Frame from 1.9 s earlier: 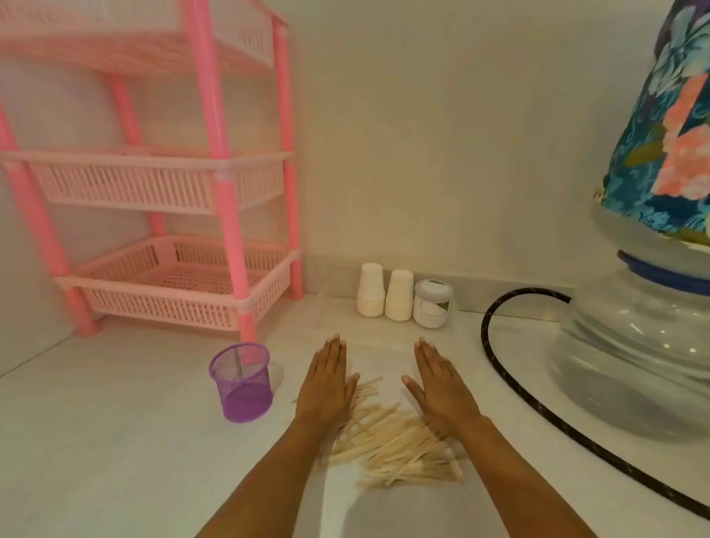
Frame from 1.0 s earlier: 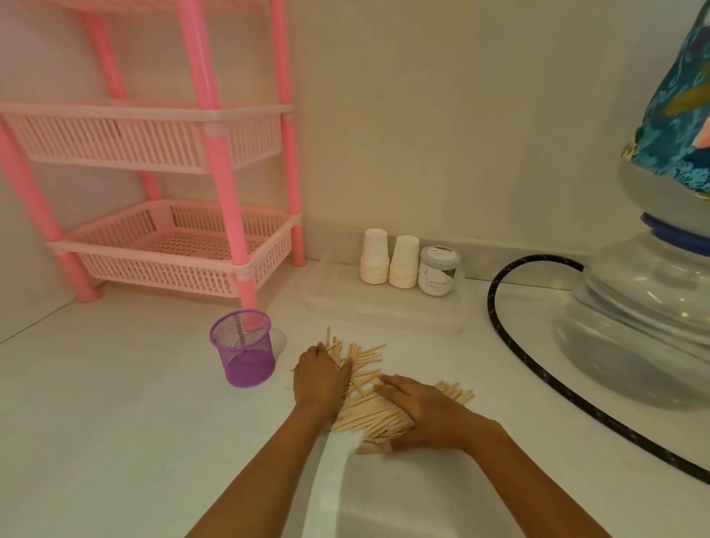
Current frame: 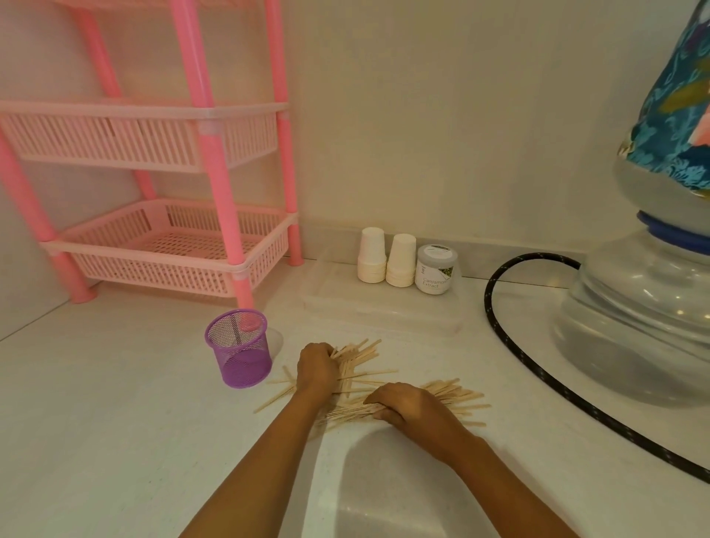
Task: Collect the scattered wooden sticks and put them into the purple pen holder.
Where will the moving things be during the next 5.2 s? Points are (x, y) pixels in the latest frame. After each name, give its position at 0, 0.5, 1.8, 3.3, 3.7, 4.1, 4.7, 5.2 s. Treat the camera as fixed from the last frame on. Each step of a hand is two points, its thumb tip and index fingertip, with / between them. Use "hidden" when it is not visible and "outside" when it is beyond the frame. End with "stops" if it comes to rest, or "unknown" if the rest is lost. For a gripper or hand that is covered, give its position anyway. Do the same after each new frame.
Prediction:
bunch of wooden sticks: (337, 359) (342, 363) (323, 325) (366, 345) (367, 343) (370, 351) (352, 357) (366, 396)
bunch of wooden sticks: (399, 404) (400, 399) (410, 358) hidden hidden hidden hidden hidden
left hand: (326, 361)/(337, 365) (334, 365)/(343, 365) (328, 316)/(344, 323) (385, 347)/(388, 339) (382, 339)/(389, 332) (375, 334)/(389, 344) (343, 322)/(356, 333) (373, 385)/(389, 393)
right hand: (373, 406)/(364, 394) (381, 393)/(366, 379) (398, 371)/(387, 382) (370, 371)/(367, 341) (361, 359)/(364, 357) (364, 357)/(360, 359) (402, 353)/(396, 330) (423, 362)/(413, 340)

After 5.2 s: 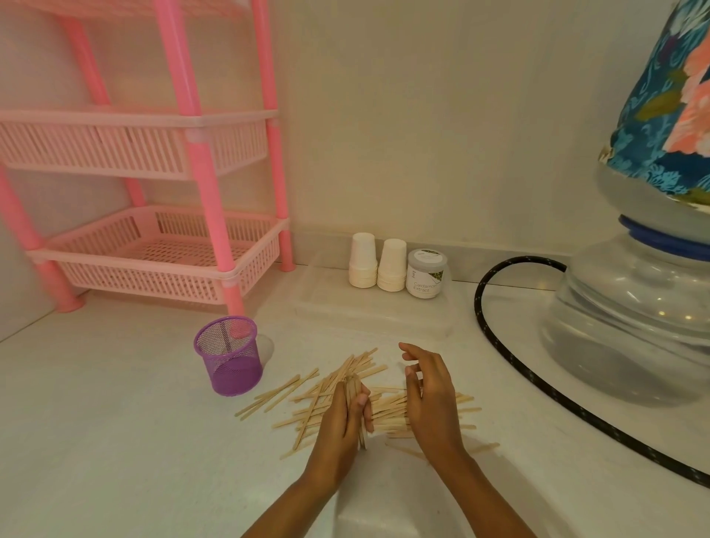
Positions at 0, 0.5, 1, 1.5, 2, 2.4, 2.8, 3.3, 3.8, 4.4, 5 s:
bunch of wooden sticks: (355, 402) (242, 292) (243, 316) (238, 346) stops
bunch of wooden sticks: hidden hidden hidden hidden (344, 373) (342, 375) (340, 377) (338, 356) (327, 312) (319, 331) (329, 328)
bunch of wooden sticks: hidden hidden hidden hidden (402, 408) (411, 408) (407, 402) (396, 377) (416, 322) (410, 348) (409, 368)
left hand: (363, 390)/(378, 398) (247, 287)/(255, 286) (243, 316)/(243, 319) (303, 319)/(296, 301) (349, 381)/(339, 358) (337, 379)/(343, 372) (327, 379)/(338, 376) (321, 365)/(337, 366) (321, 317)/(334, 313) (324, 323)/(337, 327) (337, 323)/(349, 322)
right hand: (412, 366)/(402, 344) (421, 378)/(407, 347) (426, 375)/(410, 344) (408, 373)/(397, 357) (384, 421)/(378, 385) (386, 410)/(373, 388) (393, 403)/(381, 392) (421, 392)/(392, 373) (416, 341)/(400, 339) (402, 362)/(385, 359) (398, 387)/(391, 394)

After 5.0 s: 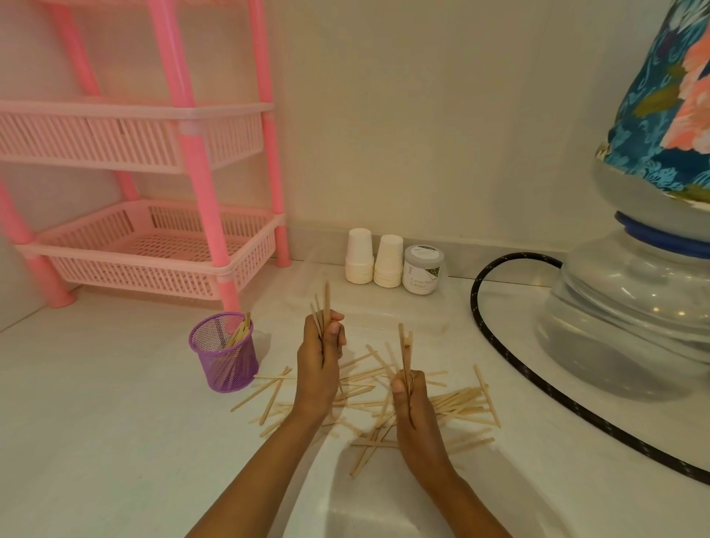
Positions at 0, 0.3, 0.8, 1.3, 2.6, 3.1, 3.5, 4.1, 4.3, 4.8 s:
bunch of wooden sticks: (325, 324) (339, 347) (330, 351) (332, 370) (318, 352) (329, 358) (336, 354) (331, 361) (324, 363) (324, 359)
bunch of wooden sticks: (406, 364) (405, 372) (404, 369) (401, 379) (398, 367) (366, 347) hidden hidden hidden hidden
left hand: (333, 319)/(346, 318) (347, 352)/(356, 349) (340, 352)/(350, 359) (342, 357)/(349, 361) (298, 316)/(319, 334) (322, 322)/(343, 330) (347, 328)/(361, 346) (307, 331)/(321, 337) (288, 333)/(304, 336) (287, 334)/(302, 338)
right hand: (395, 383)/(388, 390) (396, 385)/(389, 390) (399, 382)/(387, 389) (394, 381)/(382, 384) (389, 363)/(376, 357) (360, 344)/(367, 318) (324, 352)/(335, 367) (339, 368)/(336, 347) (338, 381)/(360, 338) (348, 381)/(361, 367)

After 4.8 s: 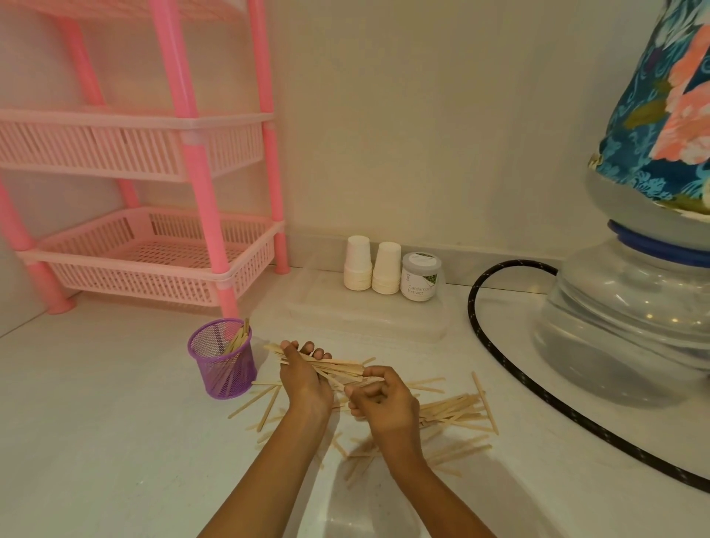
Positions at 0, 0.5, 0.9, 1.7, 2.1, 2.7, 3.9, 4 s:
bunch of wooden sticks: (322, 365) (318, 353) (332, 378) (339, 358) (256, 290) (238, 322) hidden hidden
left hand: (285, 340)/(300, 344) (304, 314)/(315, 325) (349, 357)/(347, 373) (331, 323)/(343, 330) (262, 275)/(271, 277) (239, 312)/(240, 326) (349, 395)/(355, 385) (345, 393)/(352, 393)
right hand: (346, 387)/(359, 373) (354, 396)/(368, 387) (387, 388)/(388, 383) (349, 375)/(337, 388) (374, 376)/(362, 372) (408, 369)/(396, 361) (414, 433)/(407, 395) (414, 424)/(405, 390)

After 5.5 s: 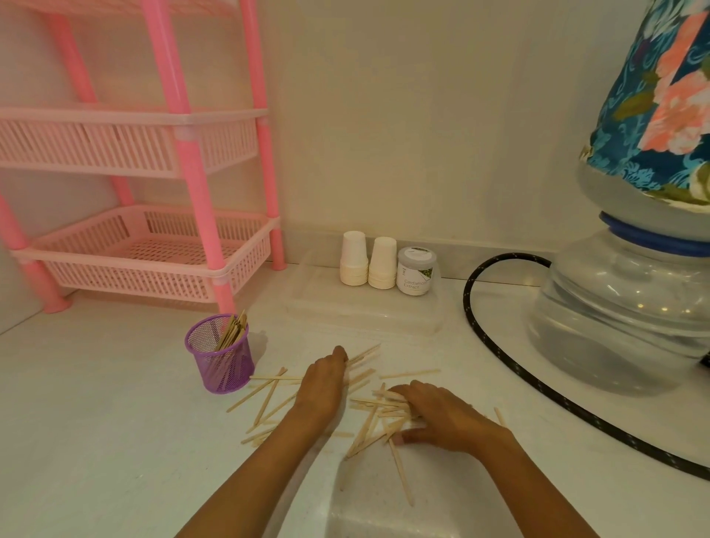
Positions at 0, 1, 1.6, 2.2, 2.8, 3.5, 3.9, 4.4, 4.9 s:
bunch of wooden sticks: (346, 366) (322, 332) (321, 319) (326, 339) (334, 357) (359, 350) (360, 345) (351, 350) (302, 325)
bunch of wooden sticks: (399, 407) (403, 360) (425, 322) (411, 365) (408, 373) hidden hidden hidden hidden
left hand: (337, 370)/(343, 362) (319, 321)/(330, 319) (320, 324)/(337, 324) (326, 342)/(342, 344) (337, 348)/(354, 350) (378, 347)/(383, 330) (374, 337)/(382, 330) (354, 336)/(371, 337) (275, 295)/(290, 298)
right hand: (392, 434)/(387, 389) (413, 371)/(403, 384) (416, 334)/(401, 340) (401, 376)/(392, 381) (397, 374)/(386, 379) (372, 364)/(360, 337) (362, 343)/(361, 356) (360, 397)/(359, 371) (392, 353)/(393, 323)

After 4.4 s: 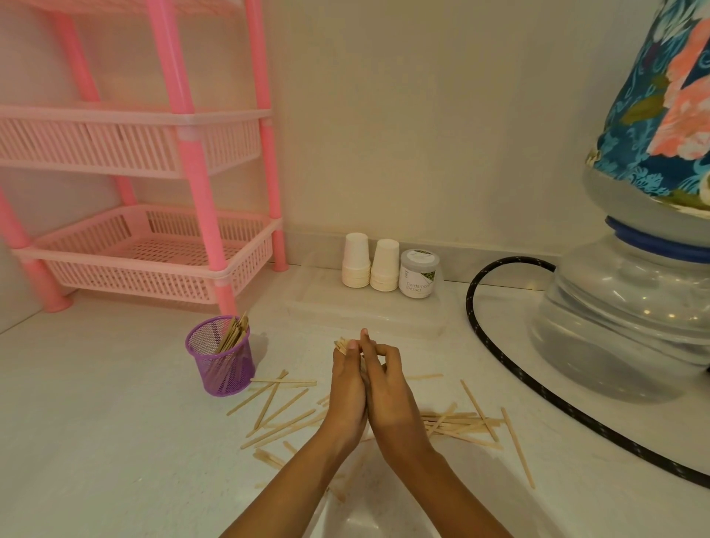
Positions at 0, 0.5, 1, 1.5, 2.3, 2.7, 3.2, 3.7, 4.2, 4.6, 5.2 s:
bunch of wooden sticks: (353, 354) (304, 329) (217, 291) (234, 320) hidden hidden hidden hidden hidden hidden hidden
bunch of wooden sticks: hidden hidden hidden hidden (319, 438) (340, 395) (347, 391) (356, 385) (358, 386) (355, 383) (354, 379)
bunch of wooden sticks: hidden hidden (420, 423) (420, 423) (420, 423) (391, 426) (384, 436) (385, 436) (383, 439) (386, 435) (396, 423)
left hand: (356, 340)/(373, 341) (276, 298)/(292, 302) (219, 279)/(227, 286) (234, 316)/(240, 326) (357, 443)/(361, 411) (350, 385)/(349, 375) (375, 405)/(355, 363) (350, 385)/(360, 378) (354, 383)/(351, 390) (334, 386)/(343, 393) (331, 394)/(341, 385)
right hand: (362, 402)/(361, 375) (395, 358)/(396, 328) (419, 378)/(408, 346) (430, 384)/(411, 347) (465, 413)/(496, 400) (398, 407)/(417, 379) (377, 470)/(378, 394) (380, 463)/(381, 389) (377, 443)/(368, 411) (387, 431)/(372, 411) (393, 420)/(380, 413)

